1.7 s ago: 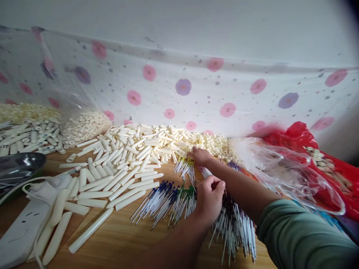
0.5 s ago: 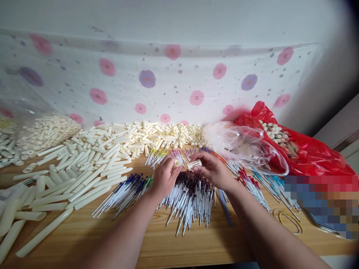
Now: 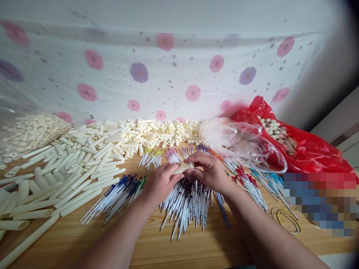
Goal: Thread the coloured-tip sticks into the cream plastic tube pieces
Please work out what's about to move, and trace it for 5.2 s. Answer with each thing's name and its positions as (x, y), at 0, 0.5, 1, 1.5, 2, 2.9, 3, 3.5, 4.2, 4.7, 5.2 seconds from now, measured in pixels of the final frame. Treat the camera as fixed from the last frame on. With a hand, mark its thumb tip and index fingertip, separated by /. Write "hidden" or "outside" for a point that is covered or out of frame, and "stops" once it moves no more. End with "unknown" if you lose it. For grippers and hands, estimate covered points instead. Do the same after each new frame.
cream plastic tube: (179, 170) (178, 172) (176, 169) (178, 170) (177, 170) (185, 175) (187, 178) (183, 175) (182, 174) (181, 174) (170, 161)
short slotted cream plastic piece: (189, 166) (187, 169) (184, 166) (184, 169) (183, 169) hidden hidden hidden hidden hidden hidden
left hand: (181, 174)/(180, 173) (181, 175)/(178, 176) (178, 173)/(174, 176) (179, 174)/(175, 175) (181, 174)/(175, 176) (190, 180)/(185, 184) (192, 182)/(189, 188) (188, 178)/(185, 182) (194, 188)/(193, 197) (187, 176)/(186, 183) (173, 166)/(172, 173)
right hand: (188, 171)/(185, 165) (188, 164)/(192, 174) (184, 169)/(185, 167) (186, 164)/(191, 173) (185, 166)/(190, 173) (188, 161)/(194, 174) (187, 167)/(196, 176) (185, 161)/(192, 173) (182, 180)/(194, 182) (177, 163)/(188, 171) (154, 147)/(151, 149)

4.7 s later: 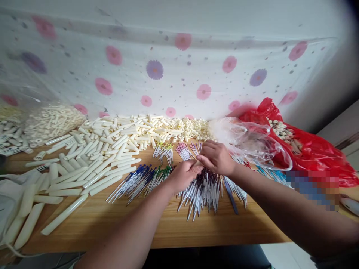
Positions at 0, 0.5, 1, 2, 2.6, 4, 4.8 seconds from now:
cream plastic tube: (197, 164) (186, 153) (188, 156) (176, 149) (193, 163) (197, 158) (217, 178)
yellow-tipped stick: hidden hidden hidden (194, 160) (237, 163) (207, 156) hidden
left hand: (203, 165)/(200, 173) (189, 156)/(187, 163) (191, 160)/(189, 164) (188, 149)/(182, 151) (200, 165)/(198, 167) (197, 161)/(196, 155) (216, 182)/(212, 184)
right hand: (195, 154)/(203, 161) (167, 140)/(165, 142) (168, 143)/(167, 145) (198, 165)/(195, 162) (255, 165)/(257, 165) (211, 157)/(209, 159) (186, 147)/(185, 149)

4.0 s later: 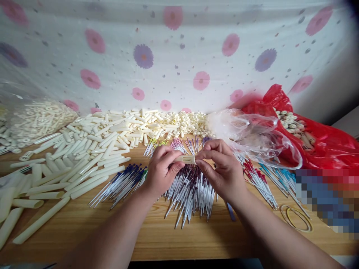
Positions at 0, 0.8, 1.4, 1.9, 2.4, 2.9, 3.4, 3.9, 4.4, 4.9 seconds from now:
cream plastic tube: (185, 159) (207, 185) (201, 173) (191, 166) (166, 149) (175, 154) (173, 154) (181, 168) (182, 169) (184, 170)
pink-tipped stick: hidden hidden hidden hidden hidden (189, 154) (190, 158) (194, 163) (202, 173) (199, 175)
left hand: (184, 164)/(185, 156) (204, 191)/(202, 190) (198, 179)/(196, 179) (196, 172)/(189, 172) (178, 153)/(176, 155) (190, 163)/(185, 161) (188, 165)/(185, 166) (190, 167)/(190, 167) (191, 169)/(193, 169) (192, 170)/(193, 172)
right hand: (200, 160)/(197, 163) (179, 145)/(179, 146) (180, 144)/(183, 143) (180, 144)/(183, 144) (181, 147)/(181, 140) (190, 160)/(185, 143) (194, 155)/(189, 153) unknown

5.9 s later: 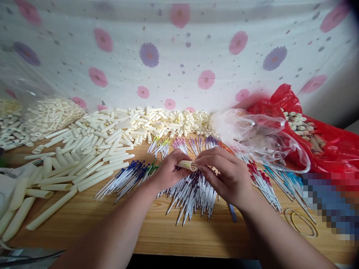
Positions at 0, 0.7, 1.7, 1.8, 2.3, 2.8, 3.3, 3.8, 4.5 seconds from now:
cream plastic tube: (187, 164) (188, 159) (187, 156) (187, 155) (188, 154) (183, 163) (181, 166) (186, 168) (189, 164)
flat blue metal tool: (232, 212) (232, 212) (232, 212) (232, 212) (232, 212) (230, 206) (228, 178) (225, 176) (231, 175)
left hand: (195, 171)/(191, 167) (189, 163)/(189, 159) (186, 158)/(184, 153) (187, 160)/(184, 154) (187, 158)/(187, 159) (195, 169)/(185, 174) (195, 170)/(184, 174) (197, 170)/(188, 175) (198, 169)/(190, 174)
right hand: (203, 168)/(196, 167) (201, 160)/(200, 163) (198, 156)/(196, 158) (198, 157)/(198, 159) (220, 163)/(212, 159) (231, 196)/(227, 198) (208, 182)/(212, 178) (209, 179)/(213, 172) (211, 178)/(217, 171)

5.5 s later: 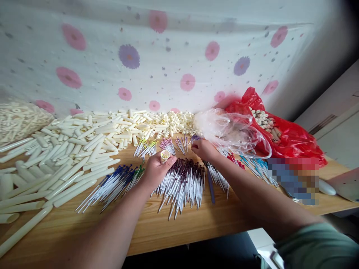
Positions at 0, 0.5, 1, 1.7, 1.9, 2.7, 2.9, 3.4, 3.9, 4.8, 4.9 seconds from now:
cream plastic tube: (165, 156) (165, 155) (155, 150) (164, 160) (165, 164) (172, 160) (174, 158) (175, 158) (175, 157) (167, 147) (164, 145)
purple-tipped stick: hidden hidden (172, 162) (182, 169) (199, 149) (180, 161) (182, 159) (183, 158) hidden hidden hidden
left hand: (175, 158)/(172, 164) (174, 157)/(171, 164) (173, 153)/(171, 155) (182, 169)/(183, 172) (180, 160)/(178, 163) (181, 164)/(178, 160) (174, 162)/(178, 155) (175, 161)/(177, 157) (175, 161)/(176, 156) (164, 151)/(167, 151) (161, 149)/(166, 150)
right hand: (195, 149)/(193, 151) (190, 147)/(188, 142) (177, 171)/(174, 161) (186, 162)/(185, 163) (210, 152)/(209, 152) (185, 163)/(180, 160) (186, 159)/(184, 159) (187, 159)/(185, 158) (186, 159)/(185, 160) (204, 137)/(201, 136) (207, 142)/(205, 142)

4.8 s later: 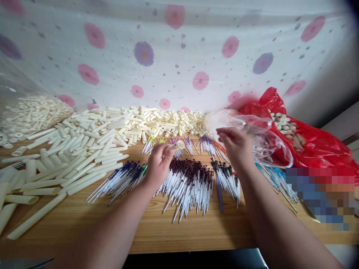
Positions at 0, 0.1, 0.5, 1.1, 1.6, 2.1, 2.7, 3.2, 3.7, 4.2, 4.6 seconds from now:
cream plastic tube: (176, 147) (173, 145) (177, 147) (180, 148) (174, 144) (161, 150) (169, 158) (179, 164) (182, 165) (184, 158) (183, 156)
orange-tipped stick: hidden hidden hidden hidden hidden (182, 163) (190, 169) (215, 172) (196, 168) (195, 160) hidden
left hand: (173, 151)/(175, 151) (170, 149)/(175, 150) (175, 151)/(175, 156) (177, 151)/(176, 156) (178, 152)/(178, 154) (183, 155)/(182, 157) (193, 172)/(194, 178) (189, 162)/(186, 166) (192, 165)/(187, 164) (183, 162)/(185, 155) (184, 160)/(181, 152)
right hand: (216, 139)/(212, 137) (218, 144)/(215, 144) (222, 153)/(220, 151) (224, 154)/(221, 152) (213, 149)/(212, 148) (184, 169)/(188, 164) (194, 163)/(193, 162) (234, 179)/(233, 181) (201, 172)/(198, 172) (198, 160)/(197, 162) (197, 156)/(197, 159)

